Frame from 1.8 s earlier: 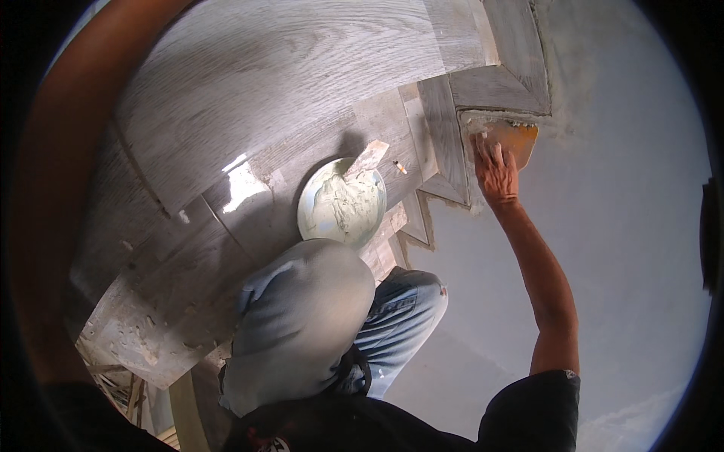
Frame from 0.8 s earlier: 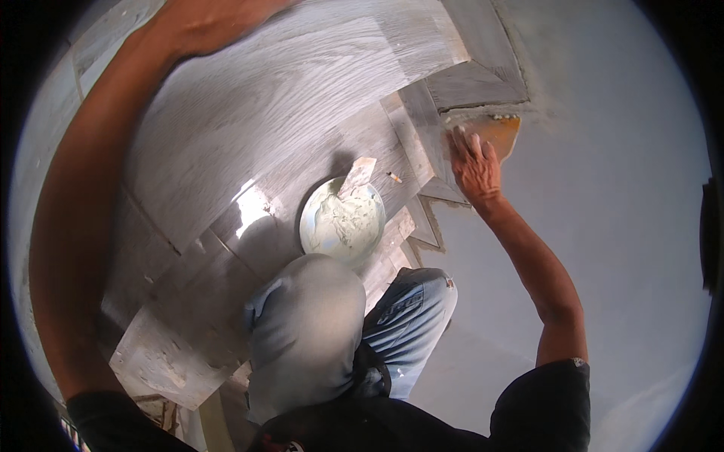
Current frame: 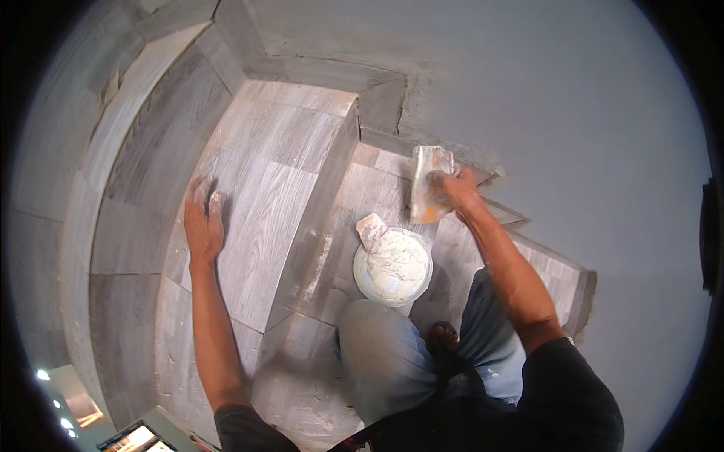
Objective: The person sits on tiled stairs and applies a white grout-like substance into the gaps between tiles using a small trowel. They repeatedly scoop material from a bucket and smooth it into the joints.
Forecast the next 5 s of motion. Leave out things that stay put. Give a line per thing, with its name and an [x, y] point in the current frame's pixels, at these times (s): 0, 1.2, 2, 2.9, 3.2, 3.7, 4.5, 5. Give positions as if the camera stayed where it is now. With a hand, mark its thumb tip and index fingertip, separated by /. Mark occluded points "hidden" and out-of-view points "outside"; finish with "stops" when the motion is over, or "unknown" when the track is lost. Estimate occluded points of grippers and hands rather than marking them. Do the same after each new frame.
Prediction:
orange plastic grout scraper: [430, 183] [369, 150] [371, 132] [418, 174] [428, 170] [419, 157] [460, 189] [441, 188]
right hand: [436, 178]/[434, 172] [396, 152]/[388, 147] [399, 131]/[391, 125] [423, 176]/[419, 175] [432, 173]/[433, 169] [429, 170]/[429, 161] [464, 185]/[468, 184] [457, 189]/[453, 184]

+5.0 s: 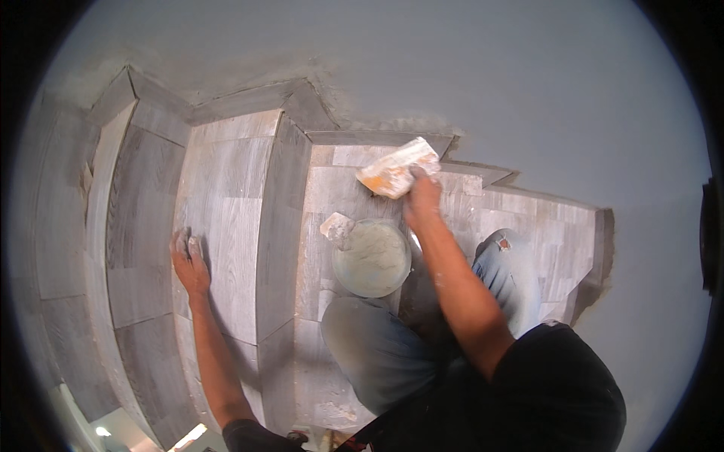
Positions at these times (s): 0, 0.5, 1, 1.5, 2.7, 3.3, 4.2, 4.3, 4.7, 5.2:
orange plastic grout scraper: [397, 168] [363, 146] [375, 151] [408, 147] [428, 135] [416, 145] [433, 148] [410, 132] [370, 136] [381, 129]
right hand: [413, 165]/[410, 161] [372, 150]/[376, 147] [376, 152]/[384, 154] [408, 145]/[417, 149] [429, 137]/[446, 141] [428, 144]/[428, 148] [433, 146]/[438, 149] [405, 135]/[417, 136] [368, 133]/[387, 139] [358, 134]/[388, 140]

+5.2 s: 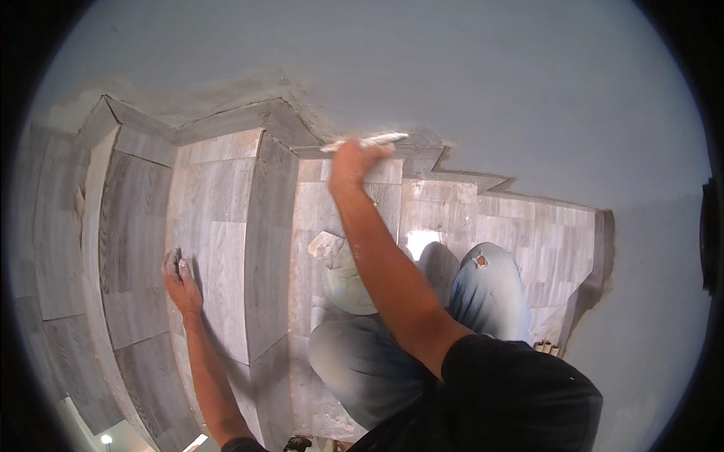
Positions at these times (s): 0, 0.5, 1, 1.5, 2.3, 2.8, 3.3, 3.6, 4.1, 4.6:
orange plastic grout scraper: [366, 142] [367, 136] [397, 142] [367, 157] [356, 141] [349, 141] [488, 186] [456, 183] [414, 178] [394, 171]
right hand: [342, 150]/[375, 152] [354, 134]/[384, 142] [390, 138]/[410, 148] [359, 160]/[388, 162] [339, 145]/[379, 147] [346, 147]/[378, 150] [500, 192]/[502, 182] [468, 186]/[469, 184] [425, 181]/[430, 174] [401, 172]/[412, 165]

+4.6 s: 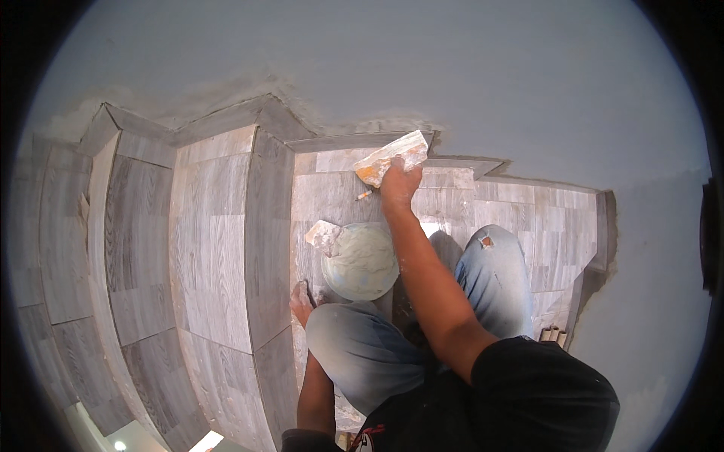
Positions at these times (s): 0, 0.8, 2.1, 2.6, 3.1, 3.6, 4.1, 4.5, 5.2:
orange plastic grout scraper: [390, 157] [391, 162] [330, 179] [455, 136] [462, 132] [439, 129] [408, 130] [380, 135] [426, 152]
right hand: [397, 157]/[408, 150] [398, 162]/[410, 152] [332, 179]/[341, 166] [457, 138]/[457, 129] [463, 130]/[464, 125] [440, 127]/[442, 122] [406, 128]/[412, 120] [375, 131]/[384, 123] [431, 152]/[431, 143]

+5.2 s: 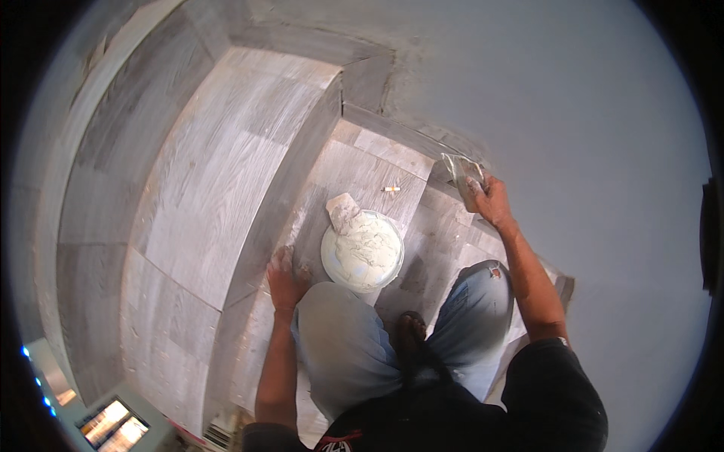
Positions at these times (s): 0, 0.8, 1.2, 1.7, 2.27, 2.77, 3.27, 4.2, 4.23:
orange plastic grout scraper: [464, 179] [462, 167] [458, 168] [447, 197] [482, 260] [498, 273] [496, 290] [483, 273] [479, 270]
small bucket of white grout: [362, 251] [362, 251] [362, 251] [356, 251] [408, 241] [449, 253] [414, 260] [423, 262] [423, 262]
left hand: [304, 270]/[290, 248] [309, 259]/[305, 240] [310, 261]/[307, 242] [310, 256]/[310, 246] [359, 233]/[364, 224] [420, 232]/[424, 228] [392, 250]/[384, 244] [370, 216]/[376, 213] [368, 217]/[375, 213]
right hand: [470, 180]/[470, 173] [469, 175]/[470, 170] [464, 177]/[465, 169] [456, 201]/[455, 195] [489, 259]/[484, 257] [504, 274]/[499, 271] [503, 290]/[498, 288] [488, 266]/[488, 263] [484, 267]/[483, 264]

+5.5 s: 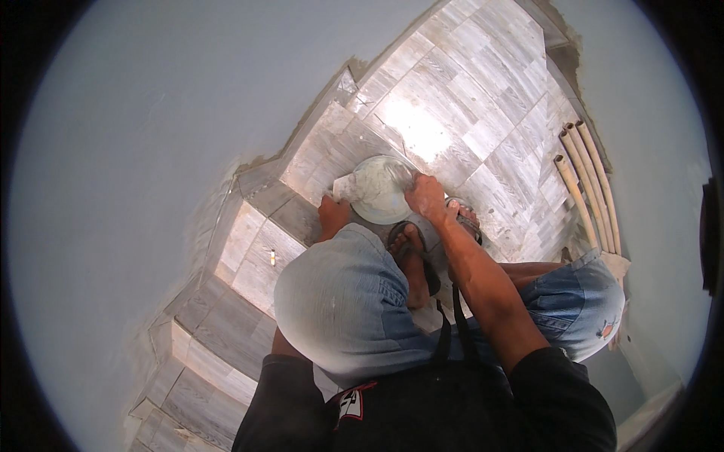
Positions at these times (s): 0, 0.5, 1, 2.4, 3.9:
orange plastic grout scraper: [400, 177] [392, 201] [335, 128] [337, 94] [347, 100]
left hand: [343, 201]/[331, 201] [332, 201]/[316, 199] [313, 218]/[302, 201] [304, 226]/[295, 210] [304, 227]/[295, 212]
right hand: [409, 191]/[411, 184] [401, 189]/[396, 189] [351, 123]/[341, 118] [344, 92]/[343, 95] [353, 98]/[352, 98]

